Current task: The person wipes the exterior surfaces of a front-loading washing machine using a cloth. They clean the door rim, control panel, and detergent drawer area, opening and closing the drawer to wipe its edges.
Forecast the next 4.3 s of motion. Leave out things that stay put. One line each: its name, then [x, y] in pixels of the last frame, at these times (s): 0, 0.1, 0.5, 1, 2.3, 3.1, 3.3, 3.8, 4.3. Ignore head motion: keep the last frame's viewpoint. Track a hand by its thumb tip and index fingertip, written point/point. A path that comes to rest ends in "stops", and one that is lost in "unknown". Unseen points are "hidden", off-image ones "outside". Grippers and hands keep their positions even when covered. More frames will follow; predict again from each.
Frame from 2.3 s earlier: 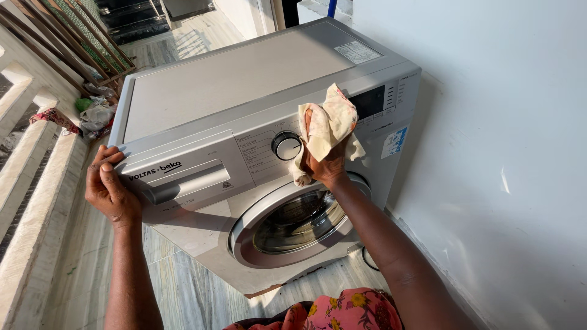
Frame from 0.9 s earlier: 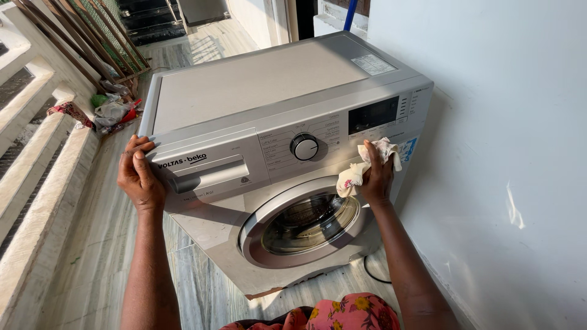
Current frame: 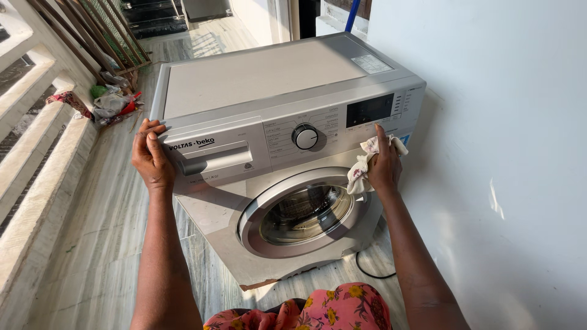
cream floral cloth: [369, 163] [364, 166] [374, 169] [411, 115] [221, 138] [259, 170] [273, 168] [217, 167] [314, 179]
left hand: [150, 132]/[163, 130] [151, 133]/[162, 130] [148, 134]/[159, 131] [150, 135]/[162, 131] [164, 145]/[162, 127] [166, 137]/[167, 125] [254, 188]/[250, 172] [198, 193]/[191, 172] [294, 202]/[295, 183]
right hand: [374, 154]/[374, 124] [374, 156]/[377, 124] [382, 155]/[383, 121] [424, 113]/[441, 90] [181, 152]/[181, 133] [257, 180]/[262, 161] [277, 173]/[276, 153] [209, 191]/[206, 163] [308, 187]/[309, 173]

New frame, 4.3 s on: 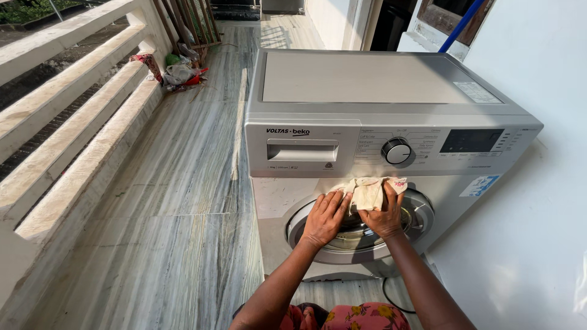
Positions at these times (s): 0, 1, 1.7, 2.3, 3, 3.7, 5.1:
cream floral cloth: [369, 192] [279, 230] [418, 208] [352, 211] [361, 233] [395, 218] [390, 225]
left hand: [343, 210]/[350, 192] [284, 251]/[279, 237] [406, 222]/[414, 212] [353, 221]/[361, 213] [302, 209]/[274, 195] [298, 212]/[275, 199] [303, 210]/[283, 197]
right hand: [359, 199]/[364, 185] [280, 241]/[279, 237] [421, 217]/[427, 212] [360, 218]/[354, 210] [352, 229]/[360, 221] [396, 209]/[393, 199] [377, 209]/[368, 199]

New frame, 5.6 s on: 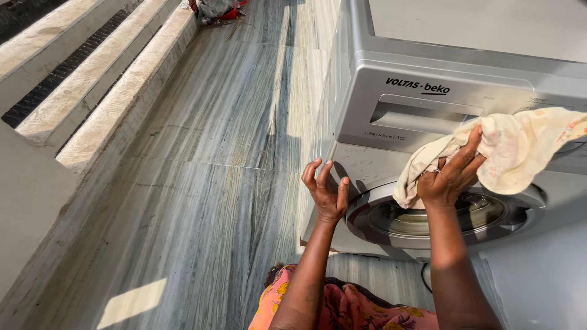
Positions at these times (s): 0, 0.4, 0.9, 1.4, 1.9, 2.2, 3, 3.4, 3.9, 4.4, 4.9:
cream floral cloth: [500, 147] [316, 186] [322, 105] [349, 100] [331, 153] [330, 135] [302, 215] [311, 166] [299, 234] [312, 170] [302, 223]
left hand: [344, 178]/[328, 163] [280, 167]/[271, 160] [301, 176]/[293, 151] [347, 122]/[343, 106] [338, 171]/[336, 159] [333, 157]/[332, 143] [320, 233]/[312, 218] [332, 202]/[316, 192] [314, 246]/[306, 234] [332, 191]/[314, 177] [328, 233]/[313, 219]
right hand: [430, 169]/[474, 140] [329, 202]/[322, 192] [330, 122]/[338, 103] [354, 97]/[357, 87] [336, 169]/[334, 150] [333, 157]/[335, 143] [309, 229]/[303, 216] [317, 199]/[312, 183] [304, 248]/[299, 238] [322, 188]/[314, 178] [327, 234]/[310, 222]

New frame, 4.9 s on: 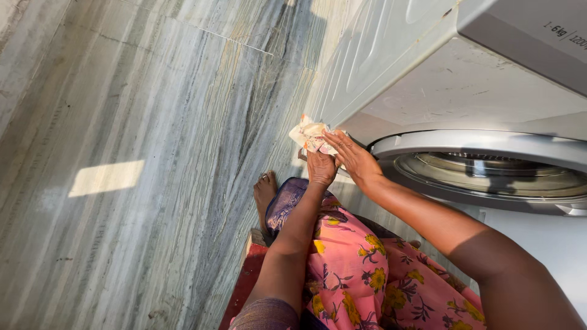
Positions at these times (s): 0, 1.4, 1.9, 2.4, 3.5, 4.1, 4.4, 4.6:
cream floral cloth: [313, 137] [397, 196] [344, 179] outside outside outside outside outside
left hand: [339, 155]/[326, 134] [325, 117]/[311, 107] [346, 147]/[321, 146] outside outside outside outside outside
right hand: [342, 160]/[326, 140] [396, 183]/[399, 175] [372, 185]/[370, 174] outside outside outside outside outside

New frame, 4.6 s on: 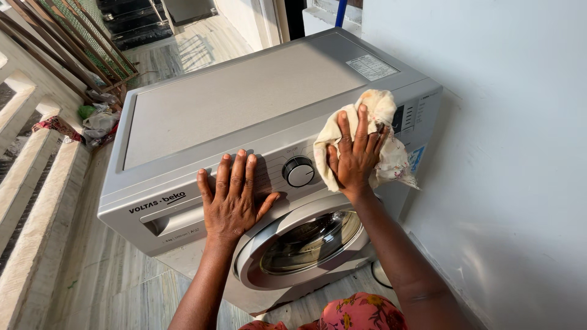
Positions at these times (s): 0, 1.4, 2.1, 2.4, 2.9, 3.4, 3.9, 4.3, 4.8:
cream floral cloth: [367, 138] [353, 145] [362, 139] [438, 132] [370, 180] [247, 208] [235, 190] [263, 182] [238, 216]
left hand: [279, 195]/[253, 157] [282, 196]/[255, 157] [280, 193]/[252, 156] [282, 192]/[255, 155] [267, 196]/[248, 161] [167, 214]/[142, 190] [160, 217]/[140, 195] [147, 217]/[134, 194] [148, 212]/[135, 191]
right hand: [336, 140]/[348, 115] [332, 152]/[338, 131] [326, 153]/[328, 125] [398, 119]/[427, 98] [323, 176]/[349, 152] [228, 227]/[207, 212] [215, 206]/[198, 182] [229, 193]/[229, 164] [200, 231]/[194, 202]

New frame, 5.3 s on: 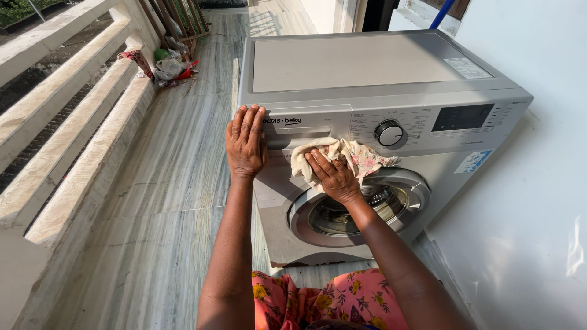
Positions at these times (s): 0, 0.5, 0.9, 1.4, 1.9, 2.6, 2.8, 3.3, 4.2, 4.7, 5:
cream floral cloth: [338, 159] [390, 137] [394, 131] [389, 138] [380, 142] [384, 134] [381, 144] [389, 144] [522, 111] [451, 116] [493, 117]
left hand: [257, 132]/[259, 109] [258, 131]/[260, 108] [259, 132]/[261, 109] [260, 135]/[262, 111] [261, 134]/[263, 110] [260, 135]/[258, 106] [260, 135]/[261, 107] [261, 134]/[262, 107] [258, 133]/[255, 110] [252, 134]/[246, 110] [254, 131]/[249, 107]
right hand: [323, 169]/[310, 155] [368, 135]/[383, 120] [378, 118]/[392, 111] [384, 140]/[403, 120] [383, 130]/[416, 125] [386, 145]/[377, 132] [373, 136]/[402, 117] [404, 148]/[397, 145] [509, 104]/[536, 89] [429, 116]/[454, 92] [450, 119]/[474, 97]

